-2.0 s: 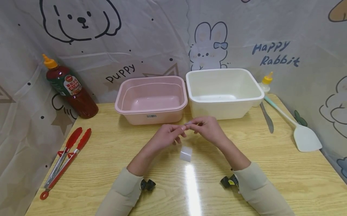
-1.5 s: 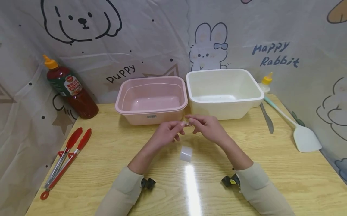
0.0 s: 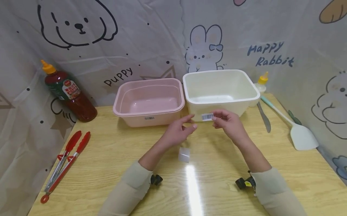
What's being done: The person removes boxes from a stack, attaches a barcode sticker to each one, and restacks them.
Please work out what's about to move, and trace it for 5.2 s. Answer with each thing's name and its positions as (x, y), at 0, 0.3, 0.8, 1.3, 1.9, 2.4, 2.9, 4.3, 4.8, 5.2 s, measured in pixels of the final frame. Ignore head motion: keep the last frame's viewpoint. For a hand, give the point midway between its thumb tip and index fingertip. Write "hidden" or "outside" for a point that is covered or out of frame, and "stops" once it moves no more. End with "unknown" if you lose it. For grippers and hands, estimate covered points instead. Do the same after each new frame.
barcode sticker: (207, 117) (214, 115) (219, 113) (221, 111) stops
left hand: (195, 120) (207, 118) (216, 116) (219, 115) (219, 116) (220, 116) stops
right hand: (210, 115) (216, 114) (222, 112) (224, 111) (225, 114) (225, 113) (226, 112) (225, 109) stops

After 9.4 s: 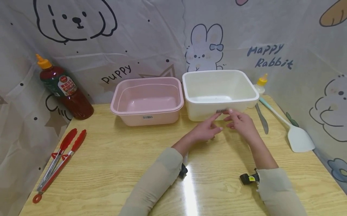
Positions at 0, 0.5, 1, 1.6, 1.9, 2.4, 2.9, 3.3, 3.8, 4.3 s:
left hand: (220, 119) (219, 118) (219, 117) (213, 120) (203, 118) (166, 103) (122, 94) (107, 96) (115, 97) (121, 94)
right hand: (225, 111) (227, 111) (228, 109) (227, 111) (229, 108) (244, 102) (263, 91) (260, 88) (249, 85) (244, 83)

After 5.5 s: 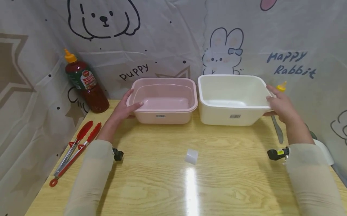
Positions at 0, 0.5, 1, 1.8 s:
white plastic box: (235, 100) (240, 95) (244, 85) hidden
barcode sticker: (235, 116) (240, 112) (245, 102) hidden
right hand: (264, 90) (273, 85) (281, 73) unknown

